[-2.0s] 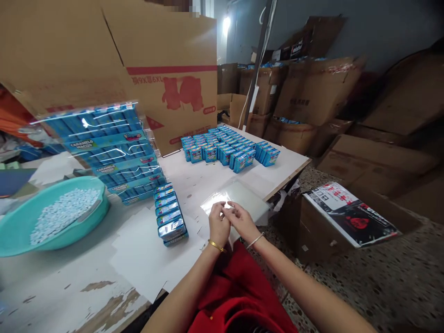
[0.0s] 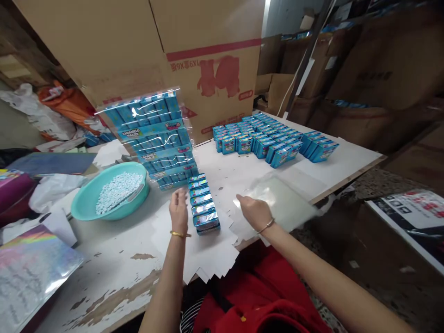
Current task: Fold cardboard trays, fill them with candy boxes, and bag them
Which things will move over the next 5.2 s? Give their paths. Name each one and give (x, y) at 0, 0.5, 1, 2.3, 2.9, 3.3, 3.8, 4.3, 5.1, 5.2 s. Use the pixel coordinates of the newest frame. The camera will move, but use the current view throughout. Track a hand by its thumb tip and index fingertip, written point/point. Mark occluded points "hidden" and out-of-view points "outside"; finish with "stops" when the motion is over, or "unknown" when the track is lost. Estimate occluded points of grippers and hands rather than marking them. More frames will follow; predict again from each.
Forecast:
tray filled with blue candy boxes: (203, 204) (208, 200) (181, 228) (204, 262) (200, 257) stops
clear plastic bag: (244, 192) (234, 197) (222, 186) (218, 202) (210, 196) (209, 195) (213, 195) (215, 196) stops
right hand: (245, 204)/(237, 197) (225, 217)/(218, 215) (218, 205)/(209, 203) (223, 213)/(217, 215) (226, 216)/(223, 216) (223, 209)/(222, 215) (226, 217)/(222, 207) (226, 218)/(227, 222) (226, 228)/(228, 231) (226, 228)/(228, 231)

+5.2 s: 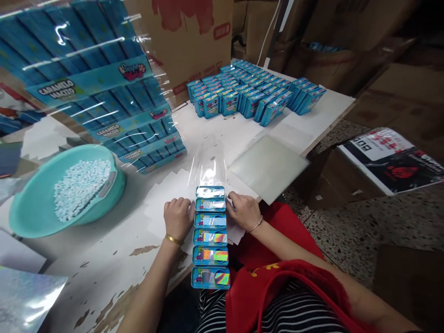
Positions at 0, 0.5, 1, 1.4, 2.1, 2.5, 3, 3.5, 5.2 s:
tray filled with blue candy boxes: (211, 237) (211, 237) (192, 251) (217, 204) (216, 200) (217, 194) (222, 193) outside hidden
clear plastic bag: (207, 172) (201, 217) (189, 246) (214, 203) (213, 199) (214, 194) (221, 195) outside hidden
left hand: (192, 203)/(191, 209) (184, 245)/(183, 256) (211, 289)/(213, 295) (187, 234)/(171, 222) (185, 226)/(185, 218) (188, 220)/(186, 213) (178, 200)/(177, 210) outside unknown
right hand: (227, 199)/(229, 202) (227, 238)/(229, 241) (231, 244)/(235, 249) (257, 185)/(255, 193) (253, 186)/(259, 196) (254, 181)/(259, 192) (252, 178)/(255, 186) unknown

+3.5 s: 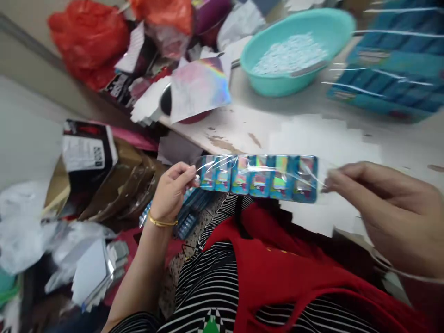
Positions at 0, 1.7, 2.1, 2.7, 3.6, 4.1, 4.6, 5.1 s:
tray filled with blue candy boxes: (257, 177) hidden (174, 229) hidden hidden hidden hidden hidden
clear plastic bag: (258, 176) hidden (179, 230) hidden hidden hidden hidden hidden
white and blue foldable cardboard tray: (326, 185) (326, 185) (326, 185) (326, 185) (335, 162) (341, 172) (331, 184) (363, 178)

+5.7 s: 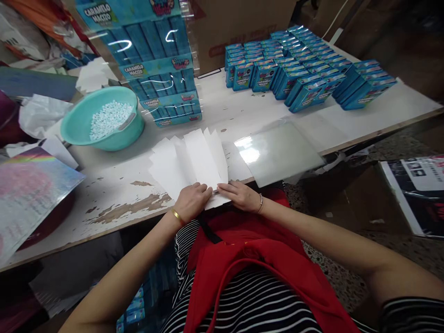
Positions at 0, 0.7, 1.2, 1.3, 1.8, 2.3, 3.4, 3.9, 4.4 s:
white and blue foldable cardboard tray: (207, 165) (203, 162) (202, 161) (201, 161) (201, 157) (201, 157) (199, 181) stops
left hand: (212, 198)/(211, 194) (204, 186)/(200, 170) unknown
right hand: (230, 196)/(216, 190) (226, 194)/(212, 185) (216, 192)/(210, 184) (216, 189)/(210, 185) (217, 193)/(216, 177) (217, 175)/(219, 157) (214, 178)/(206, 164) (214, 178)/(211, 170) (215, 172)/(210, 171)

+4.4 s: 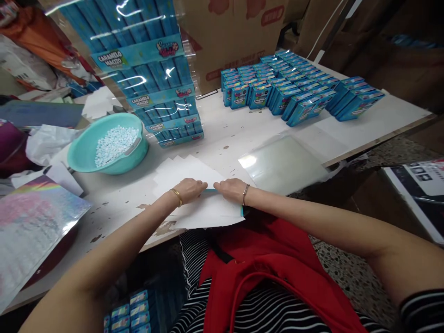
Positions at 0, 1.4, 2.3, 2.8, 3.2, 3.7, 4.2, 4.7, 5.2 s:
white and blue foldable cardboard tray: (209, 205) (206, 192) (206, 194) (207, 199) (217, 196) (216, 193) (215, 186) stops
left hand: (199, 192)/(200, 191) (204, 210)/(205, 204) (207, 208)/(208, 202) (193, 198)/(193, 200) (202, 213)/(209, 206) (216, 217)/(212, 223) (214, 216)/(216, 199) (221, 218)/(222, 212) (219, 214)/(217, 217)
right hand: (223, 190)/(218, 189) (227, 200)/(222, 197) (225, 204)/(227, 199) (225, 193)/(224, 191) (225, 220)/(231, 219) (240, 222)/(225, 216) (231, 210)/(224, 204) (228, 214)/(222, 208) (225, 212)/(221, 196)

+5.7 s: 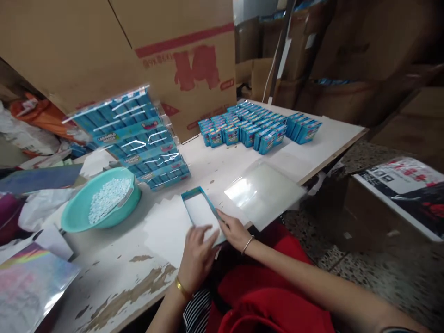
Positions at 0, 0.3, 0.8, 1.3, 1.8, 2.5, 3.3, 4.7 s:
white and blue foldable cardboard tray: (203, 216) (204, 202) (236, 175) (281, 167) (274, 165) (258, 175) (253, 175) (246, 173)
bunch of blue candy boxes: (268, 141) (268, 141) (268, 141) (268, 141) (258, 134) (259, 154) (252, 156) (245, 153)
left hand: (214, 245)/(215, 234) (215, 226)/(211, 218) (233, 184)/(229, 176) (269, 136)/(255, 123) (262, 138)/(255, 119) (259, 158)/(262, 136) (247, 161)/(258, 140) (259, 131)/(250, 116)
right hand: (218, 224)/(211, 212) (222, 213)/(218, 195) (253, 188)/(253, 180) (286, 173)/(284, 181) (281, 170)/(279, 176) (266, 175)/(266, 176) (264, 179)/(264, 169) (257, 179)/(257, 168)

